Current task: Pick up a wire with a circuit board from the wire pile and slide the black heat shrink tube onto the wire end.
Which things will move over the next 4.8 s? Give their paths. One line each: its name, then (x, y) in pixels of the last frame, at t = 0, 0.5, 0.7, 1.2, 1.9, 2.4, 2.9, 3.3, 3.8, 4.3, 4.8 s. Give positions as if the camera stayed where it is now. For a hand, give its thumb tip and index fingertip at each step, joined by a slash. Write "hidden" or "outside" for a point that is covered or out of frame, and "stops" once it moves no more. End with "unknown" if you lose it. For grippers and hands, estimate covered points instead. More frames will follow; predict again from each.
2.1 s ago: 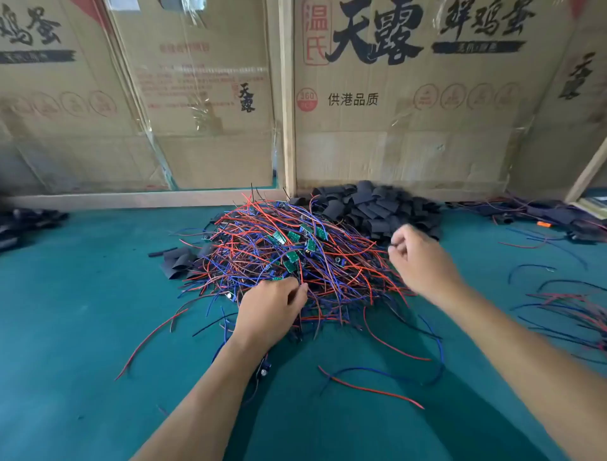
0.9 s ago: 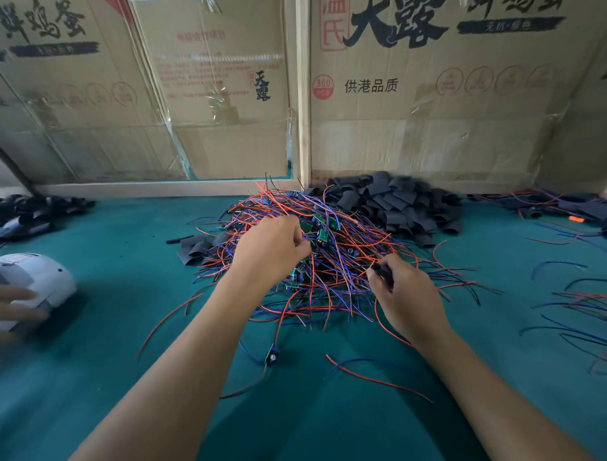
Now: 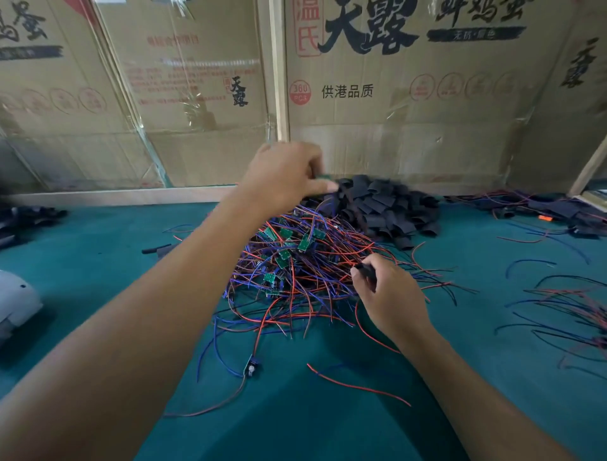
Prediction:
black heat shrink tube: (366, 273) (385, 263) (391, 261) (384, 266) (357, 299) (349, 310) (368, 265) (371, 268) (375, 267) stops
circuit board with red and blue wires: (318, 183) (312, 251) (318, 259) (278, 240) (275, 243) (271, 244) (307, 252) (328, 254) (351, 265) (358, 265) (357, 262)
left hand: (340, 185)/(317, 178) (308, 238)/(331, 236) (323, 254)/(333, 248) (275, 230)/(285, 238) (266, 230)/(279, 237) (261, 230)/(277, 235) (307, 243)/(328, 237) (340, 253)/(342, 249) (341, 259)/(355, 253) (351, 263)/(352, 263) (348, 260)/(349, 261)
right hand: (355, 270)/(364, 282) (370, 258)/(381, 272) (375, 253)/(389, 272) (369, 269)/(366, 262) (346, 316)/(337, 290) (337, 325)/(325, 293) (349, 272)/(356, 261) (354, 278)/(360, 253) stops

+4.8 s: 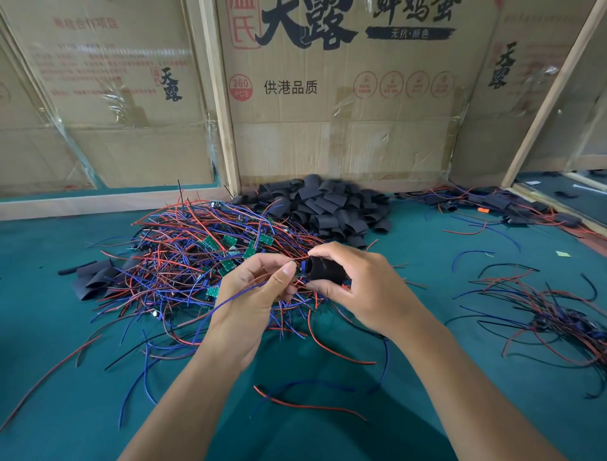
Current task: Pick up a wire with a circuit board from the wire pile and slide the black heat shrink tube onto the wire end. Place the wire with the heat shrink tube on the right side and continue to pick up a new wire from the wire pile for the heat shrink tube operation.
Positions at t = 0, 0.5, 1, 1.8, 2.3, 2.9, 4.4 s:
black heat shrink tube: (325, 270) (326, 271) (324, 273) (381, 236) hidden hidden hidden
circuit board with red and blue wires: (303, 269) (306, 270) (305, 273) (361, 232) hidden hidden hidden
black heat shrink tube: hidden hidden hidden hidden hidden (366, 225) (360, 274)
left hand: (292, 268)/(295, 268) (295, 272)/(302, 267) (297, 275)/(306, 275) (304, 273)/(307, 280) (283, 275)/(295, 283) (273, 271)/(286, 281) (262, 257)/(241, 243)
right hand: (306, 285)/(310, 257) (305, 287)/(313, 258) (304, 287)/(309, 261) (378, 242)/(368, 227) (451, 196)/(468, 183) (367, 226)/(374, 224) (362, 253)/(355, 274)

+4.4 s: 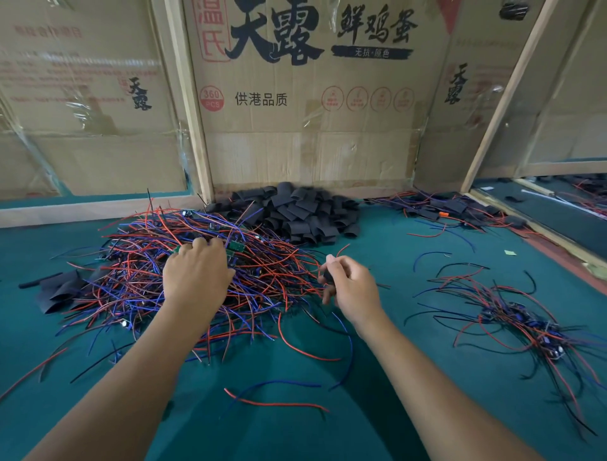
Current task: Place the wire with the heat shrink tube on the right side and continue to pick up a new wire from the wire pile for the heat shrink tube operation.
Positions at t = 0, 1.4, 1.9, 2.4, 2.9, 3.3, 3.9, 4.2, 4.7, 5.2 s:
black heat shrink tube: (327, 277) (342, 274) (329, 281) (332, 279) (333, 276) (333, 278) (329, 273) (332, 265) (336, 263) (319, 263)
circuit board with red and blue wires: hidden (313, 280) (486, 302) (522, 338) stops
circuit board with red and blue wires: hidden hidden (261, 288) (261, 288) (261, 288) (276, 284) (260, 243) (239, 240) (243, 248) (255, 241)
left hand: (233, 264)/(212, 251) (307, 279)/(313, 268) (481, 292)/(460, 279) (311, 244)/(331, 219) (260, 265)/(257, 267) (285, 285)/(273, 288) (257, 243)/(261, 240) (233, 237)/(238, 235) (247, 246)/(249, 249) (255, 244)/(261, 248)
right hand: (328, 257)/(322, 277) (341, 251)/(329, 271) (332, 258)/(322, 278) (335, 255)/(320, 274) (339, 255)/(321, 275) (339, 255)/(321, 275) (330, 250)/(316, 258) (335, 249)/(319, 262) (338, 244)/(318, 259) (323, 242)/(299, 257)

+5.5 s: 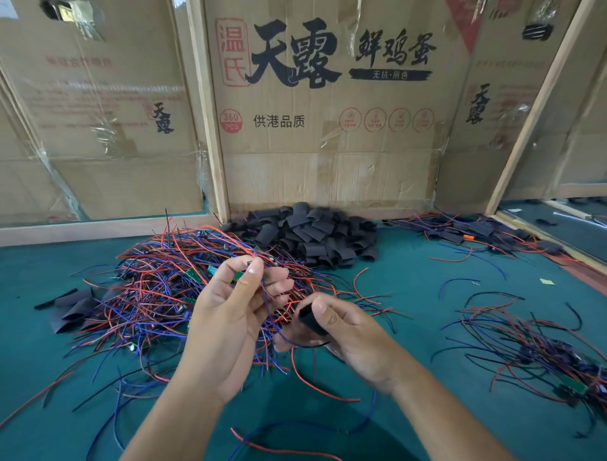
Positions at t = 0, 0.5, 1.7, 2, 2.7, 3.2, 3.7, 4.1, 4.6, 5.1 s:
black heat shrink tube: (313, 319) (292, 340) (330, 316) (361, 287) (347, 314) (349, 313) (351, 322) (350, 319) (328, 340) (329, 358)
circuit board with red and blue wires: (254, 270) (229, 278) (313, 310) (304, 306) (309, 311) (309, 312) (311, 316) (309, 313) (310, 330) (261, 389)
left hand: (257, 266)/(260, 269) (226, 255)/(228, 287) (326, 307)/(309, 339) (300, 297)/(301, 326) (301, 298)/(301, 331) (298, 298)/(299, 329) (304, 306)/(301, 335) (298, 300)/(299, 332) (309, 321)/(314, 329) (288, 321)/(295, 324)
right hand: (309, 292)/(291, 317) (286, 314)/(279, 342) (316, 292)/(326, 319) (362, 266)/(346, 293) (340, 277)/(328, 328) (342, 278)/(330, 330) (341, 285)/(329, 337) (340, 279)/(327, 334) (306, 351)/(319, 364) (302, 372)/(321, 365)

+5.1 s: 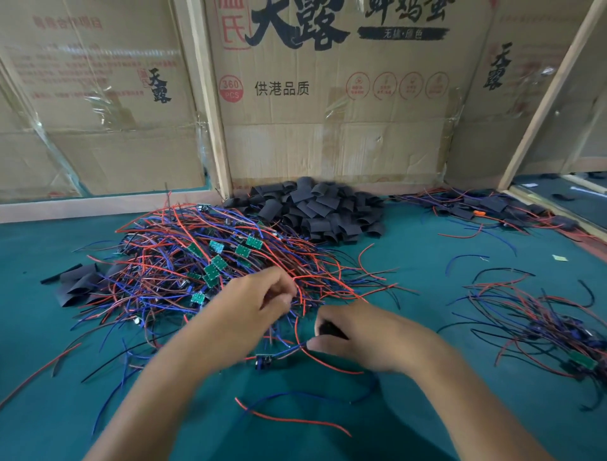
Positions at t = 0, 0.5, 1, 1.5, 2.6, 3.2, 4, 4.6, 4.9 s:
black heat shrink tube: (331, 332) (328, 331) (321, 305) (336, 305) (326, 311) (325, 311) (324, 303) (414, 211) hidden
circuit board with red and blue wires: (264, 361) (273, 347) (298, 303) (311, 303) (312, 310) (313, 313) (310, 302) (400, 213) (444, 195)
left hand: (290, 295)/(297, 298) (283, 354)/(276, 342) (295, 294)/(298, 301) (307, 307)/(307, 297) (309, 314)/(313, 311) (311, 317)/(320, 309) (305, 305)/(313, 303) (299, 301)/(303, 288) (303, 309)/(305, 295)
right hand: (304, 345)/(323, 339) (299, 353)/(318, 337) (299, 326)/(301, 298) (298, 318)/(334, 309) (299, 317)/(323, 311) (295, 322)/(325, 313) (315, 312)/(317, 300) (407, 218)/(409, 211) (467, 187)/(481, 174)

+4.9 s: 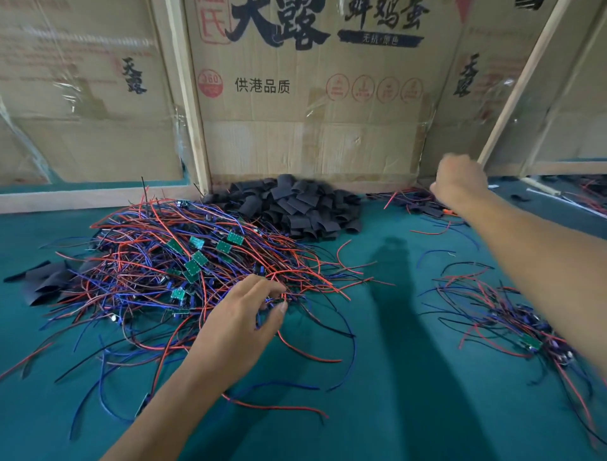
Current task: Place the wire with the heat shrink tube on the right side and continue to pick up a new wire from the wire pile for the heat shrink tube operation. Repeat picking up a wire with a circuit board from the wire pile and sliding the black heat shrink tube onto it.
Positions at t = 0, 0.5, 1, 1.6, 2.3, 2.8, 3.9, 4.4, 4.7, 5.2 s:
black heat shrink tube: hidden (325, 225) (333, 219) (319, 266) (357, 252) (368, 249) (310, 292) (299, 305) (295, 313) (287, 327)
circuit board with red and blue wires: hidden hidden hidden hidden (255, 235) (281, 284) (211, 240) stops
left hand: (285, 304)/(288, 290) (286, 306)/(287, 296) (275, 293)/(278, 285) (284, 294)/(281, 278) (256, 225)/(253, 233) (278, 275)/(279, 284) (197, 226)/(222, 231) (200, 226)/(226, 230) (200, 227)/(225, 228) (202, 226)/(226, 225)
right hand: (438, 188)/(450, 176) (332, 235)/(321, 215) (329, 220)/(327, 216) (314, 278)/(312, 270) (350, 252)/(365, 243) (359, 251)/(377, 242) (307, 302)/(301, 279) (297, 314)/(287, 291) (295, 322)/(283, 296) (282, 341)/(274, 311)

